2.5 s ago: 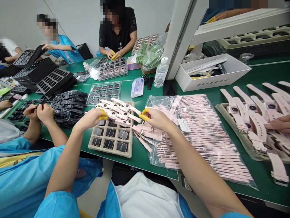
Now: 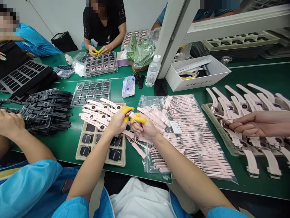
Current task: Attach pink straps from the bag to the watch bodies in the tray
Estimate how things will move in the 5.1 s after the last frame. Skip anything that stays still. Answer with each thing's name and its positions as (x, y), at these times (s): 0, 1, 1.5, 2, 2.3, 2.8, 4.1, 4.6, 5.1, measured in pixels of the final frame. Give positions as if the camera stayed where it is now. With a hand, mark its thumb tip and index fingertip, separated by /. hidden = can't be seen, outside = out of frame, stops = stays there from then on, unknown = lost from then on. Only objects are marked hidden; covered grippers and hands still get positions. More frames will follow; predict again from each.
square watch body: (129, 113) (126, 113) (94, 104) (130, 114) (130, 113) (132, 115) (114, 130) stops
pink strap with holes: (135, 119) (139, 123) (112, 113) hidden hidden hidden (97, 125) (97, 121) (97, 121)
pink buckle strap: hidden (138, 129) (137, 128) (138, 120) (137, 120) (140, 121) (127, 136) stops
left hand: (127, 116)/(136, 109) (131, 115)/(130, 110) (99, 99)/(96, 100) (126, 117)/(136, 110) (127, 116)/(136, 109) (132, 117)/(138, 110) (83, 125)/(83, 125) (113, 146)/(113, 143) (115, 142)/(114, 141)
right hand: (133, 117)/(135, 122) (134, 113)/(134, 120) (128, 120)/(130, 126) (130, 117)/(132, 121) (132, 115)/(134, 119) (133, 115)/(136, 118) (138, 129)/(142, 128) (137, 129)/(137, 126) (135, 133)/(141, 130)

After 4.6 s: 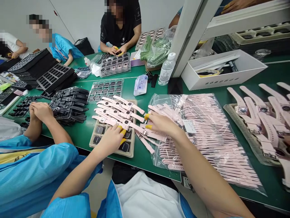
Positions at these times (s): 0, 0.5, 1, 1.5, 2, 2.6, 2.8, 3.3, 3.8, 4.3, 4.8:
square watch body: (126, 134) (126, 132) (140, 102) (141, 108) (143, 108) (143, 112) (143, 110) (142, 111) (114, 101) (143, 111) (143, 111)
pink strap with holes: hidden (152, 123) (150, 111) (147, 113) (149, 113) (146, 115) (146, 114) (145, 115) (131, 108) hidden hidden
pink buckle strap: hidden hidden hidden hidden (148, 128) hidden hidden hidden hidden (146, 114) (147, 113)
left hand: (123, 137)/(123, 135) (124, 134)/(123, 134) (140, 107)/(143, 101) (138, 110)/(147, 104) (141, 110)/(148, 105) (142, 114)/(145, 111) (141, 111)/(146, 109) (142, 113)/(145, 109) (121, 96)/(120, 95) (140, 114)/(148, 107) (141, 113)/(149, 106)
right hand: (147, 125)/(147, 122) (144, 128)/(151, 126) (150, 106)/(150, 109) (144, 108)/(146, 112) (146, 107)/(150, 114) (143, 110)/(149, 120) stops

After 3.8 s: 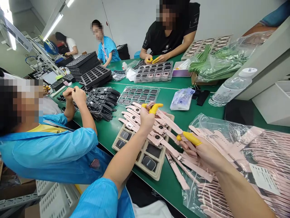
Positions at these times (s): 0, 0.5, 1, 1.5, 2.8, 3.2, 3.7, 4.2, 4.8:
square watch body: (150, 108) (184, 129) (185, 129) (186, 131) (154, 147) stops
pink strap with holes: (169, 122) hidden hidden hidden (136, 130) (136, 130) hidden hidden hidden
pink buckle strap: hidden (191, 134) (192, 134) (192, 136) (168, 161) stops
square watch body: hidden hidden hidden hidden (137, 140) (137, 139) (140, 128) (186, 126) (187, 128)
pink strap with holes: hidden hidden hidden hidden hidden (195, 150) (216, 139) (195, 137) (199, 137)
left hand: (162, 106)/(158, 104) (179, 131)/(193, 127) (182, 131)/(195, 126) (188, 135)/(196, 131) (136, 142)/(137, 139) (138, 142)/(137, 139) (142, 133)/(143, 131) (178, 131)/(197, 126) (184, 129)/(197, 125)

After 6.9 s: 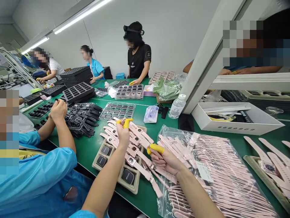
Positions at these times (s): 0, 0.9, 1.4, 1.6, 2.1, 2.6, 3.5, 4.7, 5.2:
square watch body: (123, 122) (151, 139) (154, 140) (153, 141) (153, 137) (139, 131) (134, 148) hidden hidden
pink strap with holes: (140, 134) hidden hidden hidden hidden (124, 126) (120, 137) hidden hidden
pink buckle strap: (157, 156) (156, 147) (159, 146) (159, 147) (159, 145) (150, 139) (146, 159) (146, 159) hidden
square watch body: hidden hidden hidden hidden hidden hidden (108, 151) (138, 128) (157, 138)
pink strap with holes: hidden hidden hidden hidden hidden hidden (161, 149) (166, 144) (163, 145)
left hand: (128, 119)/(125, 120) (148, 142)/(157, 137) (153, 142)/(160, 137) (153, 145)/(159, 139) (154, 141)/(160, 134) (133, 132)/(138, 131) (114, 148)/(113, 149) (142, 132)/(141, 127) (149, 140)/(163, 135)
right hand: (150, 144)/(155, 156) (153, 142)/(156, 148) (156, 139)/(163, 152) (154, 140)/(161, 150) (156, 139)/(156, 143) (154, 142)/(152, 145) (157, 146)/(156, 146) (165, 136)/(166, 135) (159, 139)/(158, 145)

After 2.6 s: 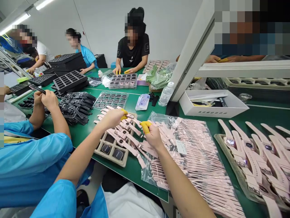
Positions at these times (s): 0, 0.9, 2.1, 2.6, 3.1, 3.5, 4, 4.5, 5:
square watch body: (129, 116) (125, 132) hidden hidden hidden hidden hidden hidden hidden
pink strap with holes: (116, 113) (112, 123) hidden hidden hidden hidden hidden hidden hidden
pink buckle strap: (138, 123) (135, 141) (135, 141) hidden hidden hidden hidden hidden hidden
square watch body: hidden (101, 135) (127, 112) (144, 121) (144, 120) (144, 122) (141, 116) (122, 106) (146, 117)
pink strap with holes: hidden (148, 132) (151, 125) (148, 123) (148, 122) (148, 124) (146, 129) (138, 114) hidden
pink buckle strap: hidden hidden hidden hidden hidden hidden hidden (145, 132) (144, 125)
left hand: (124, 117)/(128, 116) (106, 132)/(105, 133) (131, 116)/(130, 112) (138, 124)/(150, 118) (142, 123)/(149, 118) (143, 125)/(148, 122) (145, 119)/(143, 118) (123, 102)/(120, 104) (140, 121)/(146, 116)
right hand: (141, 124)/(140, 128) (144, 129)/(144, 130) (150, 119)/(152, 119) (145, 121)/(145, 127) (147, 119)/(148, 122) (147, 119)/(149, 122) (146, 118)/(145, 125) (140, 123)/(140, 129) (142, 119)/(145, 122)

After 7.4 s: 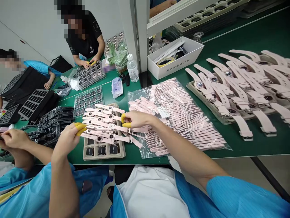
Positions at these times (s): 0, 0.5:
left hand: (82, 130)/(86, 127) (85, 143)/(85, 144)
right hand: (125, 127)/(125, 125) (138, 132)/(135, 128)

